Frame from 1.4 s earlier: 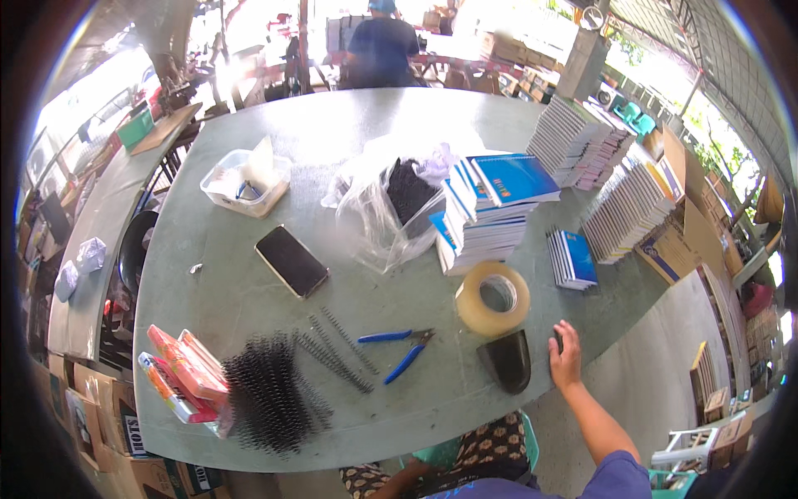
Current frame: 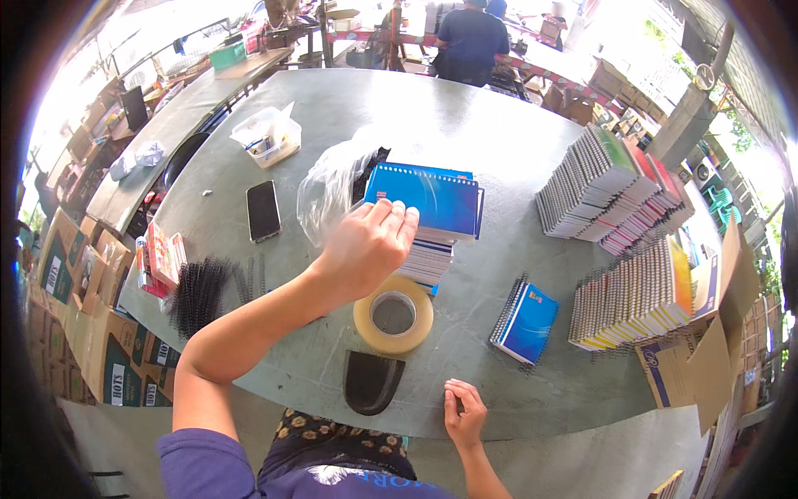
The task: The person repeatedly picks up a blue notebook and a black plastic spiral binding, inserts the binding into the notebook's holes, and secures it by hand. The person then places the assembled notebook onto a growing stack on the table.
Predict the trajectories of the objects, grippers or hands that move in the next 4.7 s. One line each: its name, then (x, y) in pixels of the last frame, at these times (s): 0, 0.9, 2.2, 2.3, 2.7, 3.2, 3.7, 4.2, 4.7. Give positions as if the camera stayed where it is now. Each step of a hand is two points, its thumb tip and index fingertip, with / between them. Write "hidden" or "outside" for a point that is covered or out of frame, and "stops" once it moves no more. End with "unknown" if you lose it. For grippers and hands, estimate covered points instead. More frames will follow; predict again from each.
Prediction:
black rubber pad: (372, 380) (372, 380) (372, 380) (372, 380) (372, 380) (372, 380) (322, 321) (326, 316) (328, 313)
blue notebook: (425, 201) (427, 314) (388, 314) (387, 316) (387, 321) (392, 318) (388, 311) (386, 320) (384, 320)
black spiral binding coil: hidden hidden (335, 301) (335, 303) (330, 301) (336, 298) (322, 284) hidden hidden
left hand: (393, 234)/(411, 209) (279, 266)/(266, 264) (329, 305)/(331, 298) (329, 305)/(327, 300) (338, 303)/(337, 287) (337, 309)/(327, 293) (319, 321)/(325, 298) (321, 327)/(329, 305) (316, 308)/(323, 285)
right hand: (449, 392)/(449, 388) (415, 298)/(421, 289) (364, 315)/(356, 298) (366, 318)/(355, 302) (352, 308)/(349, 297) (403, 317)/(402, 298) (391, 320)/(391, 307) (391, 325)/(393, 312) (390, 326)/(391, 315)

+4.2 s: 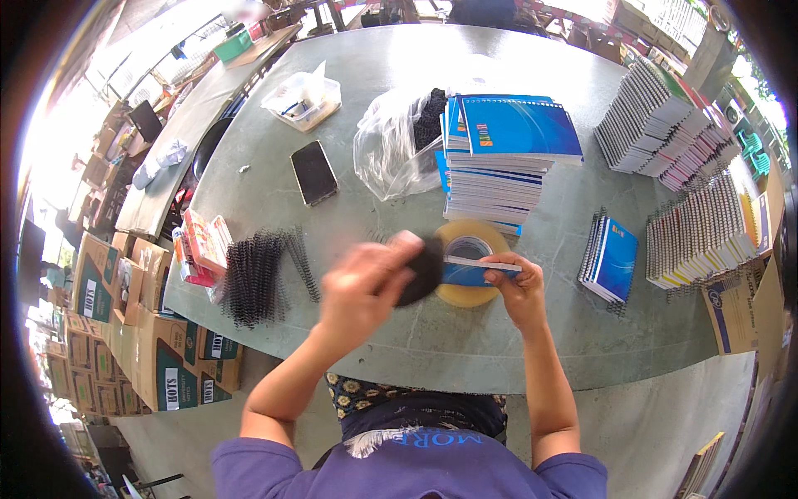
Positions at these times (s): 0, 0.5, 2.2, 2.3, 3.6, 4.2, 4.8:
black rubber pad: (415, 271) (426, 264) (442, 344) (442, 344) (429, 293) (447, 289) (443, 341)
black spiral binding coil: hidden hidden (413, 261) (413, 261) hidden hidden (456, 277)
left hand: (408, 285)/(418, 258) (406, 263)/(418, 231) (446, 341)/(445, 315) (443, 342)/(443, 314) (409, 292)/(430, 263) (430, 292)/(453, 268) (446, 293)/(451, 275)
right hand: (483, 273)/(482, 259) (482, 275)/(481, 263) (478, 279)/(475, 268) (479, 279)/(476, 268) (477, 277)/(476, 273) (511, 275)/(484, 256) (487, 287)/(484, 274)

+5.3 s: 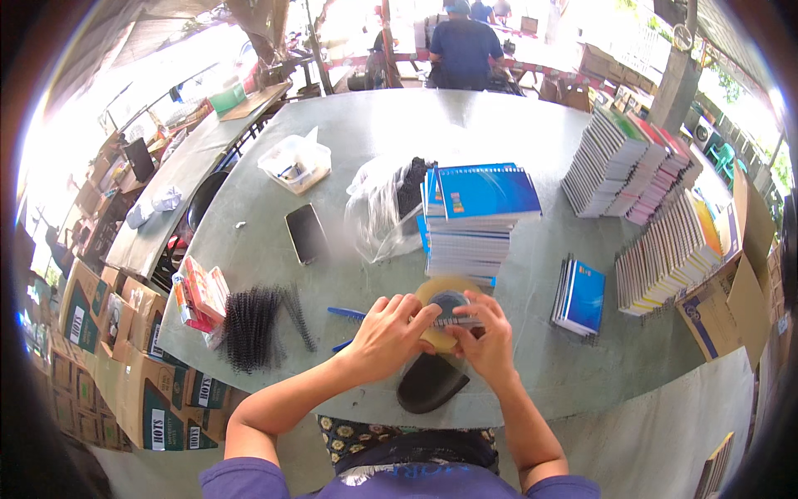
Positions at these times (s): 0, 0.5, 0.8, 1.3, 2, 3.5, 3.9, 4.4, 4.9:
left hand: (428, 334)/(430, 319) (429, 329)/(432, 316) (426, 324)/(435, 312) (427, 321)/(433, 306) (427, 323)/(427, 301) (443, 325)/(444, 314) (445, 324)/(446, 315) (435, 326)/(435, 315) (439, 321)/(443, 298)

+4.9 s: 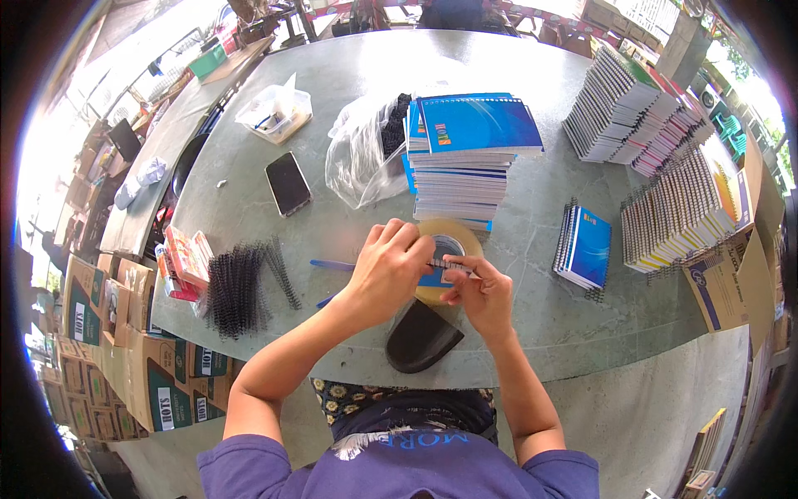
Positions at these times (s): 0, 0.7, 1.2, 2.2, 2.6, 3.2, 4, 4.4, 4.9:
blue notebook: (431, 273) (421, 269) (438, 271) (589, 246) stops
blue notebook: (480, 125) (480, 125) (480, 125) (480, 125) (480, 125) (448, 243) (431, 268) (429, 261) (424, 261)
black spiral binding coil: (435, 262) (416, 260) (436, 264) (569, 239) stops
black spiral binding coil: (281, 274) (281, 274) (281, 274) (281, 274) (281, 274) (281, 274) (281, 274) (283, 268) (367, 257)
left hand: (430, 271)/(433, 245) (461, 278)/(464, 261) (431, 278)/(439, 255) (433, 299)/(446, 270) (419, 309)/(429, 280) (422, 259)/(421, 229) (295, 239)/(288, 241) (291, 246)/(286, 243) (387, 263)/(382, 251)
right hand: (453, 270)/(451, 256) (467, 276)/(465, 269) (474, 280)/(471, 270) (593, 261)/(609, 244) (571, 189)/(587, 159) (474, 254)/(483, 235) (421, 263)/(417, 254) (414, 255)/(414, 245) (412, 251)/(409, 244)

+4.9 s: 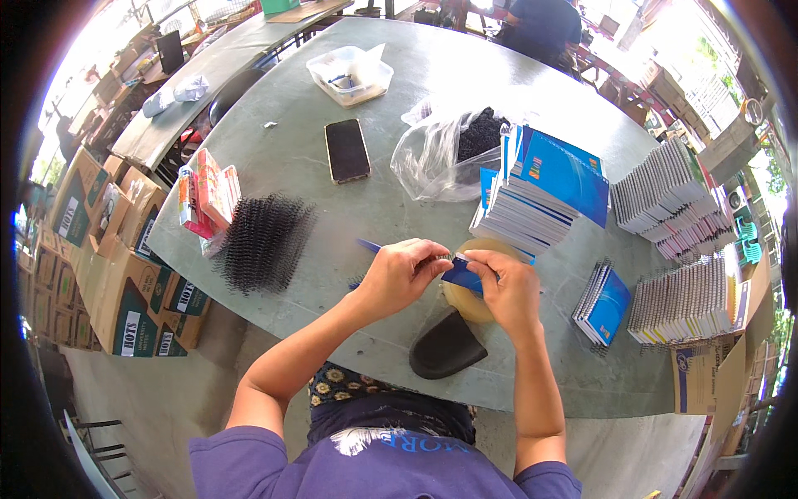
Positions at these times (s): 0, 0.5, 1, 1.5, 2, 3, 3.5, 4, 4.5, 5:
black rubber pad: (445, 347) (445, 347) (445, 347) (445, 347) (421, 259) (514, 262) (528, 277) (491, 351) (524, 373) (524, 373)
blue notebook: (476, 276) (471, 277) (476, 282) (480, 280) (488, 282) (484, 285) (490, 289) (479, 284) (484, 282) (478, 278)
black spiral binding coil: (436, 257) (437, 261) (439, 260) (440, 259) (462, 266) (511, 281) (517, 291) (463, 269) (476, 269) (479, 267)
left hand: (445, 267)/(443, 253) (454, 258)/(444, 251) (437, 270)/(438, 258) (439, 254)/(433, 246) (421, 279)/(425, 247) (469, 261)/(494, 235) (477, 273)/(502, 246) (462, 331)/(478, 311) (518, 308)/(535, 295) (519, 303)/(533, 295)
right hand: (473, 263)/(470, 256) (472, 271)/(468, 263) (469, 273)/(468, 262) (462, 272)/(468, 259) (504, 286)/(504, 271) (494, 298)/(497, 283) (501, 300)/(502, 284) (500, 300)/(499, 283) (506, 305)/(508, 292) (507, 304)/(509, 293)

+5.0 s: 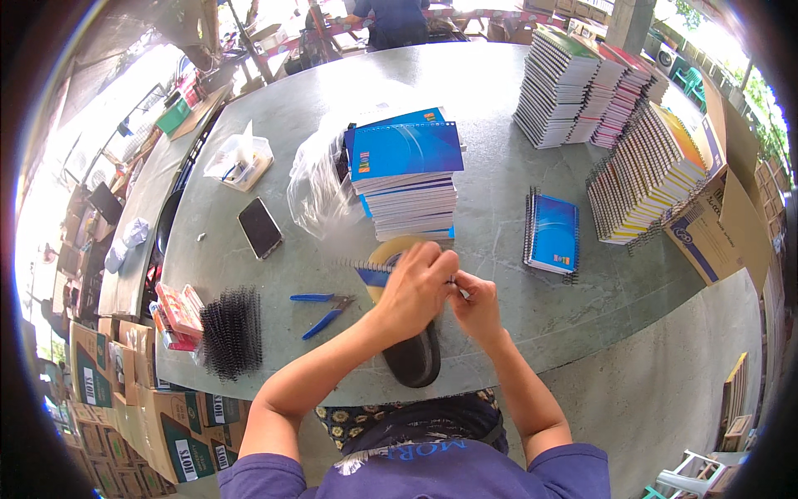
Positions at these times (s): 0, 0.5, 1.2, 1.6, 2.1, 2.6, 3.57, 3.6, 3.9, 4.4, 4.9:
blue notebook: (401, 279) (526, 233) (560, 230) stops
blue notebook: (407, 150) (407, 150) (407, 150) (414, 158) (395, 216) (360, 247) (413, 278) (414, 277) (407, 284) (403, 273) (401, 278)
black spiral binding coil: (394, 269) (462, 250) (540, 226) stops
black spiral binding coil: hidden hidden hidden hidden hidden hidden hidden hidden hidden (294, 301) (360, 281)
left hand: (441, 283)/(450, 269) (479, 319)/(491, 285) (432, 319)/(437, 296) (410, 341)/(411, 322) (363, 249)/(376, 237) (321, 267)/(328, 255) (408, 291)/(401, 276) (407, 291)/(401, 277) (351, 288)/(343, 276) (305, 295)/(304, 286) (364, 284)/(363, 282)
right hand: (441, 287)/(440, 277) (541, 234)/(533, 229) (577, 221)/(587, 198) (395, 180)/(375, 154) (423, 225)/(431, 209) (476, 280)/(470, 251) (418, 285)/(428, 258) (417, 282)/(427, 256) (396, 285)/(394, 273) (387, 271)/(386, 262) (382, 273)/(378, 266)

